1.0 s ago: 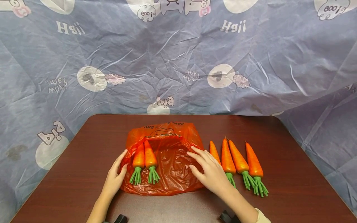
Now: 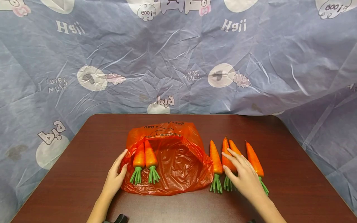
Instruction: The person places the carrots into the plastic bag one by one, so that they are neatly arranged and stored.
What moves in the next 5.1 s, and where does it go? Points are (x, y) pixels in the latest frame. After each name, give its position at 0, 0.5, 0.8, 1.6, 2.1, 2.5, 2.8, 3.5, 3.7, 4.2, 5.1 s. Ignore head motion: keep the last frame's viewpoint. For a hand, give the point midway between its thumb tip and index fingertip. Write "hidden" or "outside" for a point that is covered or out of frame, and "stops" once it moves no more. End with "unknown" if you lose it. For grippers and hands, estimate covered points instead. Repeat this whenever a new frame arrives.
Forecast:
orange toy carrot with green top: (257, 167) (257, 167) (257, 167) (256, 168) (256, 168) (257, 168) (256, 168) (248, 169) (243, 171) (232, 173) (208, 178)
right hand: (226, 160) (243, 159) (249, 159) (252, 165) (253, 167) (254, 166) (252, 166) (245, 167) (241, 170) (232, 175) (208, 182)

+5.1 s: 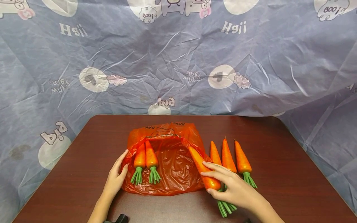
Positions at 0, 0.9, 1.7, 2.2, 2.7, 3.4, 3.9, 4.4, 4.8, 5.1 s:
orange toy carrot with green top: (208, 177) (192, 175) (179, 168) (173, 166) (170, 164) (166, 162) stops
right hand: (209, 182) (192, 180) (179, 171) (172, 168) (169, 166) (165, 164) (162, 163) (161, 162) (165, 161) (171, 160)

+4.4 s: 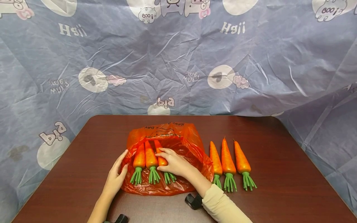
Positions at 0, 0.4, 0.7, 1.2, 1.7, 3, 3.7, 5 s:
orange toy carrot with green top: (243, 165) (243, 165) (243, 165) (243, 165) (243, 165) (246, 165) (240, 162) (207, 173)
right hand: (160, 162) (164, 161) (170, 160) (201, 157) (235, 158) (246, 165) (241, 164) (210, 176)

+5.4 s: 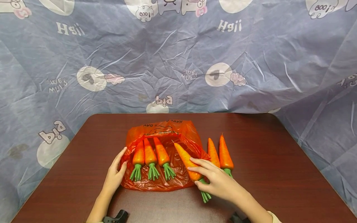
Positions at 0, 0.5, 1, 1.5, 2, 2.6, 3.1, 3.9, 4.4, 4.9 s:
orange toy carrot with green top: (193, 172) (183, 166) (177, 161) (171, 156) (170, 154) (169, 155) (169, 155) (172, 153) stops
right hand: (196, 175) (185, 169) (178, 163) (173, 158) (172, 156) (171, 158) (170, 158) (175, 158) (184, 162) (197, 165)

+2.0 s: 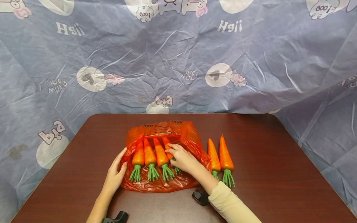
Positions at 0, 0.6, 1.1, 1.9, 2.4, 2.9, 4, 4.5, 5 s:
right hand: (172, 156) (171, 158) (170, 158) (175, 159) (184, 162) (197, 166) (228, 162) stops

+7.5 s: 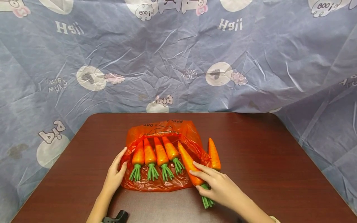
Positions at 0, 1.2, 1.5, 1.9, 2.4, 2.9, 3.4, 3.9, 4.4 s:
orange toy carrot with green top: (195, 175) (181, 150) (179, 145) (178, 144) (178, 143) (182, 149) stops
right hand: (198, 179) (183, 154) (182, 151) (182, 152) (181, 154) (182, 155) (190, 160) (212, 157) (223, 158)

